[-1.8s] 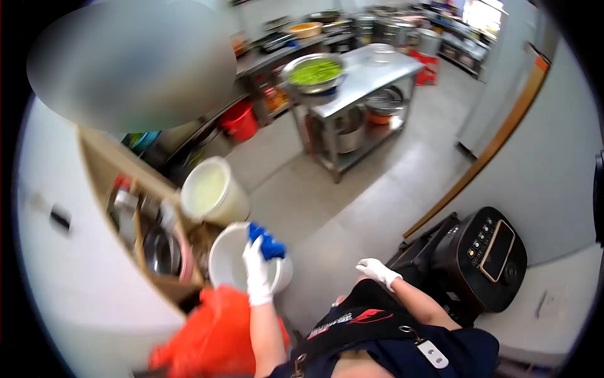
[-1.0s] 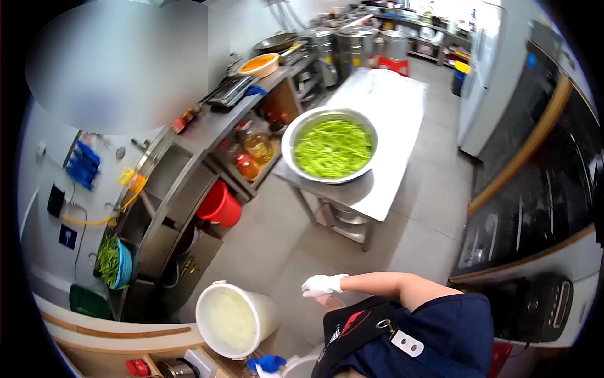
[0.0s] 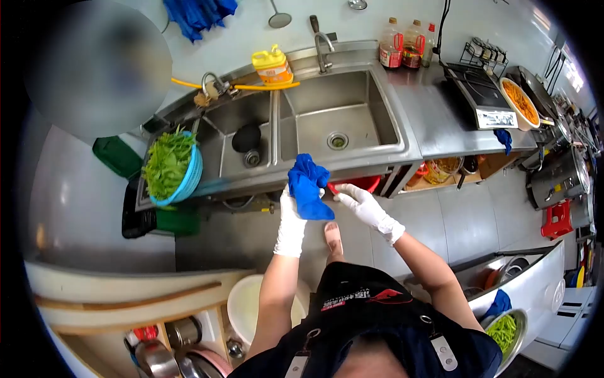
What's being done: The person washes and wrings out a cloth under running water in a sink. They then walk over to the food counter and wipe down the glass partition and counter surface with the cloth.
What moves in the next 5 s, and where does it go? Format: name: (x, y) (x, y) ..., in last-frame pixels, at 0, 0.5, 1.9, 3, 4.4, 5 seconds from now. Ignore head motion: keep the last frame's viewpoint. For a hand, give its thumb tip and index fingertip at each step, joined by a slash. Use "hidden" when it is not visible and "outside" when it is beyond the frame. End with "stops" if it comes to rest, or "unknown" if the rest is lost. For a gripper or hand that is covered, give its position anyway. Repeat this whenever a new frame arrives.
blue cloth: (309, 186) (308, 115) (342, 105) (343, 103) (341, 89) (337, 91)
left hand: (313, 180)/(316, 173) (298, 109)/(307, 109) (336, 100)/(341, 97) (337, 92)/(341, 96) (331, 87)/(328, 88) (324, 91)/(330, 90)
right hand: (339, 198)/(338, 189) (338, 104)/(338, 106) (345, 95)/(347, 99) (340, 92)/(340, 97) (341, 80)/(339, 82) (321, 91)/(323, 82)

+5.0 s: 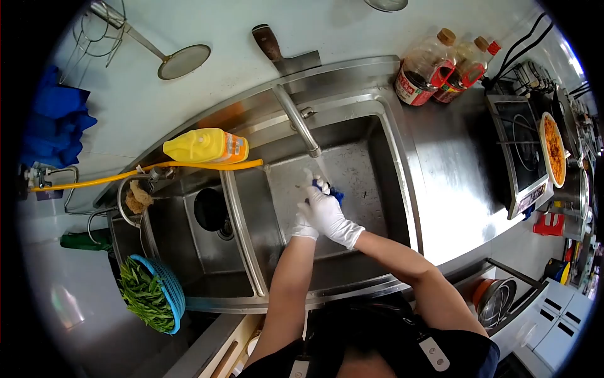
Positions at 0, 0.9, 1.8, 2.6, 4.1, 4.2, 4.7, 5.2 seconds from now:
blue cloth: (330, 192) (313, 185) (335, 190) (325, 178) (326, 183) (329, 197) (320, 185) (329, 177)
left hand: (306, 182)/(317, 180) (300, 174)/(302, 170) (319, 174)/(330, 176) (308, 187)/(305, 178) (312, 176)/(331, 174) (316, 176)/(332, 177) (308, 177)/(320, 171) (308, 181)/(324, 177)
right hand: (302, 202)/(305, 183) (335, 188)/(331, 182) (308, 202)/(310, 191) (334, 165)/(333, 165) (307, 203)/(315, 203) (319, 172)/(325, 176) (318, 164)/(317, 175) (325, 185)/(323, 179)

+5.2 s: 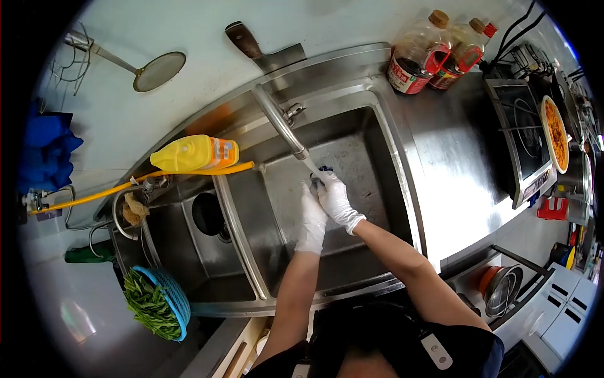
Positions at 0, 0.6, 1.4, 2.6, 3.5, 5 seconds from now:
left hand: (302, 180)/(319, 175) (313, 190)/(324, 189) (301, 179)/(320, 174) (302, 179)/(323, 171) (309, 183)/(325, 181) (315, 169)/(336, 176)
right hand: (319, 184)/(317, 178) (307, 195)/(313, 199) (318, 185)/(316, 181) (307, 189)/(307, 180) (309, 191)/(314, 192) (326, 202)/(317, 186)

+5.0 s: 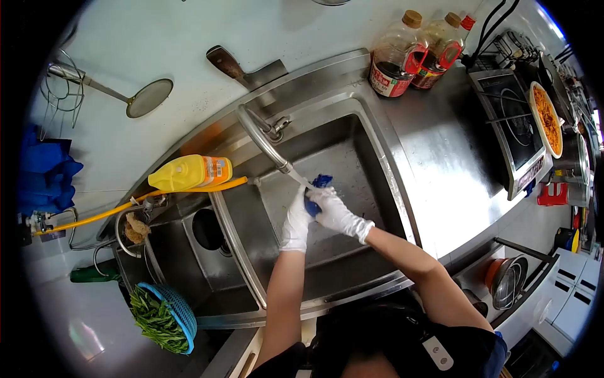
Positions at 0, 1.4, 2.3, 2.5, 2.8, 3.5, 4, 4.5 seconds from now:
blue cloth: (316, 196) (321, 187) (305, 194) (300, 195) (306, 190) (295, 191) (310, 178) (307, 183)
left hand: (306, 180)/(326, 185) (314, 175)/(329, 187) (316, 198)/(316, 201) (310, 200)/(312, 198) (321, 194)/(319, 197) (290, 186)/(302, 177) (292, 186)/(303, 177) (292, 182)/(306, 171)
right hand: (318, 211)/(308, 196) (316, 166)/(314, 176) (291, 180)/(287, 183) (280, 177)/(280, 179) (294, 172)/(296, 174) (296, 191)/(298, 185) (294, 206)/(299, 198) (301, 193)/(304, 192)

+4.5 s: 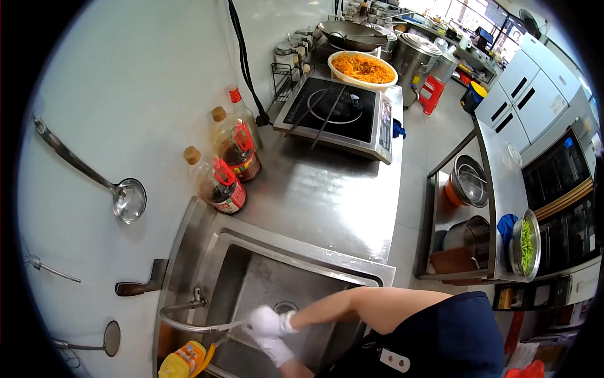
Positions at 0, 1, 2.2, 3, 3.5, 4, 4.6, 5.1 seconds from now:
blue cloth: (247, 315) (252, 322) hidden (260, 302) (260, 312) (248, 312) (269, 326) (329, 302)
left hand: (238, 324)/(238, 310) (250, 320)/(242, 316) (249, 319)/(255, 311) (239, 316)/(254, 304) (251, 316)/(259, 309) (239, 315)/(250, 300) (267, 328)/(274, 317) (344, 303)/(344, 308)
right hand: (246, 327)/(248, 324) (237, 308)/(244, 304) (248, 323)/(252, 319) (257, 322)/(249, 319) (247, 312)/(242, 308) (201, 293)/(192, 293) (220, 297)/(220, 290) (327, 303)/(317, 301)

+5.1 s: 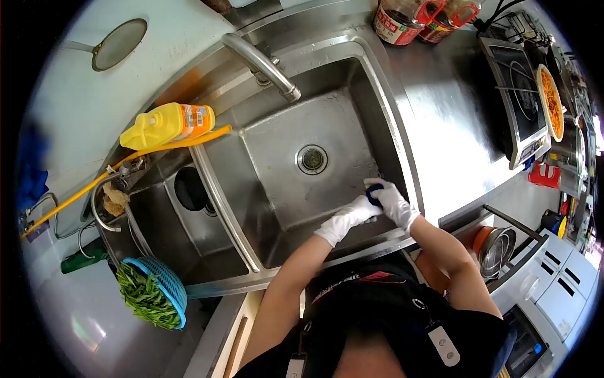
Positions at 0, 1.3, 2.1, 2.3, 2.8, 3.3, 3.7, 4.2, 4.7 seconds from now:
blue cloth: (374, 195) (345, 202) (372, 245) (392, 280) (352, 214) (345, 192) (364, 234) (361, 247) (342, 187)
left hand: (385, 210)/(379, 214) (353, 208)/(344, 209) (361, 238)/(380, 244) (383, 294)/(407, 275) (360, 209)/(354, 208) (350, 194)/(342, 191) (358, 240)/(373, 248) (380, 248)/(372, 240) (349, 186)/(340, 184)
right hand: (372, 194)/(365, 183) (338, 182)/(331, 179) (395, 219)/(365, 202) (410, 247)/(378, 273) (338, 173)/(338, 197) (345, 153)/(341, 169) (394, 207)/(327, 174) (339, 204)/(343, 234) (343, 144)/(337, 159)

